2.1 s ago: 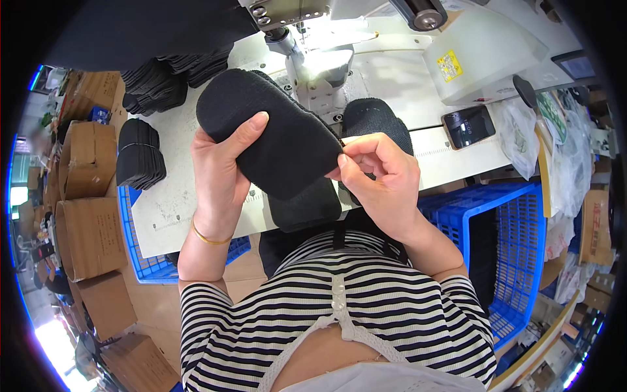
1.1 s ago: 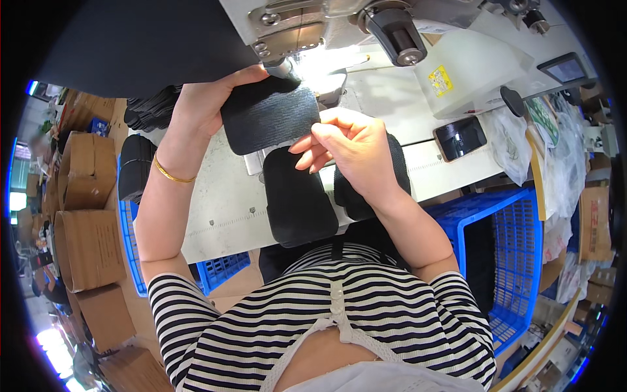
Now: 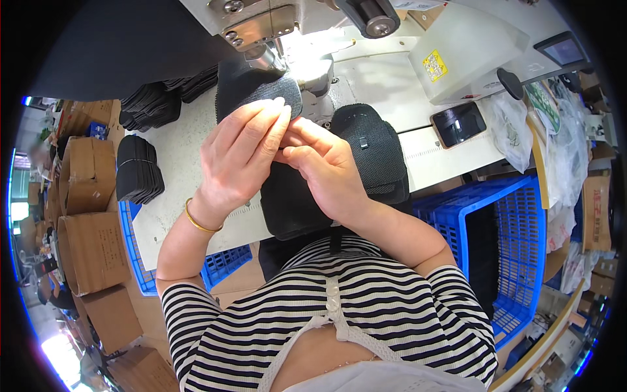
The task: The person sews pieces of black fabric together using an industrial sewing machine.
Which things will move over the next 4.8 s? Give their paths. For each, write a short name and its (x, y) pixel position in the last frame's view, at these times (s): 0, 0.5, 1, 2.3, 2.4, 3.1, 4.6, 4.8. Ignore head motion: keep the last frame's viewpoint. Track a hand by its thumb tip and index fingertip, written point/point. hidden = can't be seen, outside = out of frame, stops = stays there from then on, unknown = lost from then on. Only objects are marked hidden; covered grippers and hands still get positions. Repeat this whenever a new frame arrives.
black layered fabric piece: (255, 92) (245, 76) (248, 65) (254, 114) (255, 113) (243, 88) (240, 87) (246, 97)
left hand: (271, 138)/(281, 111) (265, 120)/(275, 89) (258, 95)/(269, 75) (270, 160)/(282, 138) (271, 163)/(284, 140) (266, 131)/(278, 108) (254, 130)/(268, 99) (271, 142)/(283, 112)
right hand: (285, 151)/(267, 119) (276, 136)/(262, 93) (275, 130)/(267, 87) (298, 144)/(286, 150) (298, 145)/(287, 151) (302, 111)/(295, 130) (275, 123)/(272, 131) (288, 128)/(283, 133)

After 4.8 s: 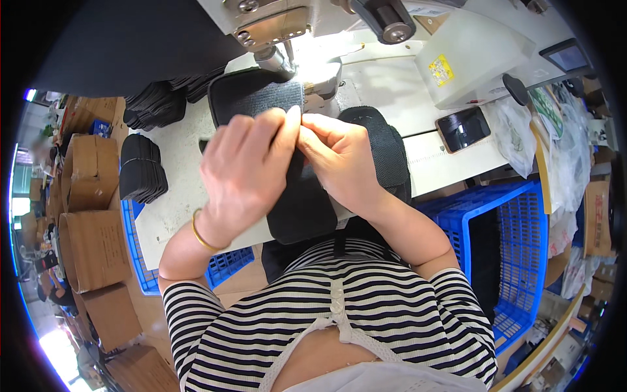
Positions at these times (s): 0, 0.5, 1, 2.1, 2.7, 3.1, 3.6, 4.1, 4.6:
black layered fabric piece: (255, 98) (250, 85) (263, 88) hidden hidden hidden hidden hidden hidden
black fabric piece: (301, 203) (301, 203) (301, 203) (289, 178) (259, 153) (261, 123) (265, 102) (261, 86) (239, 74)
black mesh fabric piece: (382, 149) (382, 149) (382, 149) (370, 136) (276, 119) hidden hidden hidden hidden
left hand: (279, 144)/(292, 115) (288, 129)/(296, 97) (292, 142)/(293, 101) (286, 167)/(273, 143) (239, 141)/(237, 122) (249, 99)/(241, 82) (253, 62)/(247, 57) (266, 124)/(284, 100) (270, 112)/(283, 86)
right hand: (296, 130)/(291, 135) (305, 117)/(298, 131) (307, 115)/(297, 120) (394, 141)/(404, 126) (334, 174)/(335, 166) (324, 146)/(316, 141) (307, 115)/(301, 118) (303, 118)/(296, 125) (303, 103)/(292, 109)

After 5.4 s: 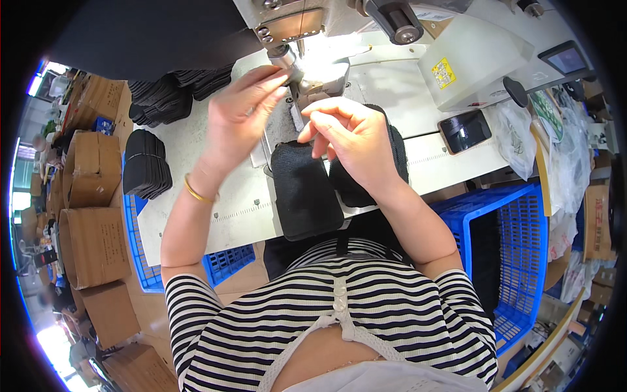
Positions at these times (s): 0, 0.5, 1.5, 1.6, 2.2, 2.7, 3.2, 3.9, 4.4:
black fabric piece: (249, 65) (244, 91) (279, 104) (264, 97) (223, 82) (258, 65) (274, 101) (264, 93) (249, 76)
left hand: (277, 94)/(277, 71) (286, 128)/(297, 94) (292, 149)/(303, 127) (288, 137)/(301, 115) (279, 103)/(291, 82) (289, 101)/(297, 78) (247, 119)/(260, 98) (295, 138)/(308, 106) (288, 111)/(298, 81)
right hand: (313, 118)/(305, 119) (298, 127)/(290, 126) (322, 137)/(327, 153) (322, 128)/(323, 147) (315, 106)/(301, 113) (309, 116)/(296, 123) (303, 121)/(296, 123) (312, 125)/(299, 127) (305, 114)/(298, 124)

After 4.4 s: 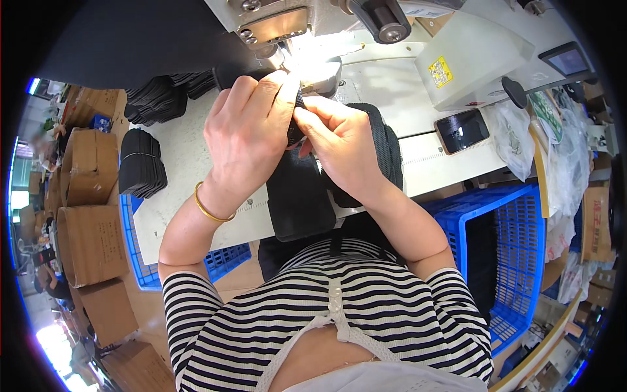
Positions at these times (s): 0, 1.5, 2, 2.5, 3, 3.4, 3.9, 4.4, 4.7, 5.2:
black fabric piece: (299, 198) (284, 147) (259, 138) (266, 108) (267, 99) (256, 78) (240, 68) (245, 61) (266, 91) (231, 90)
black mesh fabric piece: (377, 142) (308, 118) (277, 106) hidden hidden hidden hidden hidden hidden hidden
left hand: (280, 111)/(289, 81) (279, 145)/(274, 121) (252, 132)/(241, 109) (254, 63)/(248, 54) (251, 61)/(243, 52) (272, 121)/(286, 98) (272, 108)/(282, 82) (276, 97)/(282, 76) (257, 96)/(274, 73) (268, 126)/(290, 91)
right hand: (297, 114)/(290, 123) (328, 150)/(315, 139) (326, 162)/(326, 158) (313, 113)/(303, 121) (303, 111)/(295, 118) (301, 106)/(295, 118) (302, 102)/(292, 109) (300, 109)/(290, 114) (289, 110)/(284, 109) (296, 109)/(284, 112)

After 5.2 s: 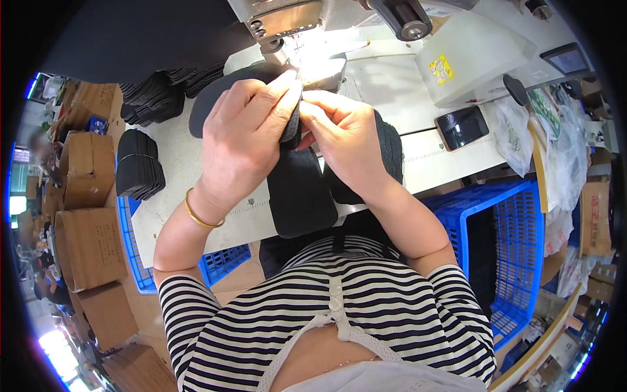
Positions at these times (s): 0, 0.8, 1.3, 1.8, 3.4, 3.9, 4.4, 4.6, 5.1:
black fabric piece: (235, 86) (270, 105) (245, 83) (215, 83) (254, 81) (254, 70) hidden hidden hidden
black fabric piece: (301, 193) (301, 193) (301, 193) (301, 193) (301, 193) (301, 193) (301, 193) (301, 193) (285, 169)
black mesh fabric piece: (386, 152) (386, 152) (386, 152) (386, 152) (386, 152) (386, 152) (386, 152) (357, 149) (345, 151)
left hand: (270, 124)/(294, 88) (292, 158)/(305, 137) (287, 123)/(296, 98) (274, 97)/(284, 71) (287, 129)/(299, 97) (291, 110)/(297, 83) (236, 43)/(232, 36) (276, 145)/(254, 116) (282, 159)/(278, 135)
right hand: (300, 106)/(287, 109) (315, 142)/(306, 149) (312, 106)/(302, 115) (313, 103)/(302, 111) (302, 121)/(302, 135) (306, 117)/(304, 123) (361, 168)/(374, 137) (362, 167)/(368, 141) (363, 142)/(354, 132)

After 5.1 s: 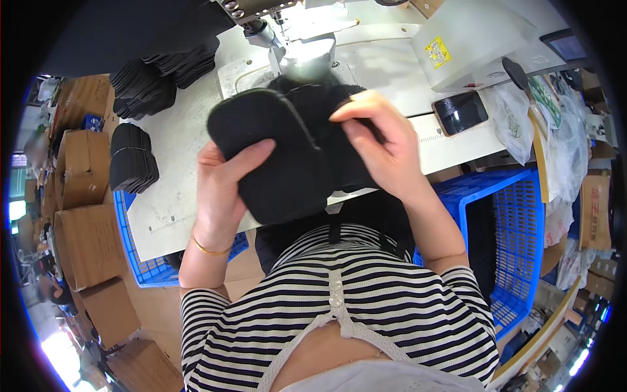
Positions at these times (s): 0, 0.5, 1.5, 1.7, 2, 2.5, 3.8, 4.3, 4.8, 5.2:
black fabric piece: (271, 155) (249, 132) (253, 82) (254, 66) (243, 58) (224, 51) (220, 84) (249, 86) (252, 96) (241, 80)
black mesh fabric piece: (328, 132) (261, 94) hidden hidden hidden hidden hidden hidden hidden hidden
left hand: (270, 146)/(266, 122) (229, 122)/(221, 102) (240, 45)/(229, 39) (258, 101)/(264, 71) (256, 100)/(272, 75) (258, 88)/(269, 57) (258, 116)/(280, 87) (265, 132)/(277, 109) (277, 157)/(292, 127) (276, 126)/(287, 97)
right hand: (354, 125)/(344, 114) (326, 154)/(327, 148) (292, 94)/(286, 112) (293, 98)/(289, 118) (290, 82)/(284, 101) (288, 91)/(276, 100) (287, 111)/(274, 110) (295, 128)/(282, 131) (303, 126)/(302, 136) (307, 101)/(299, 117)

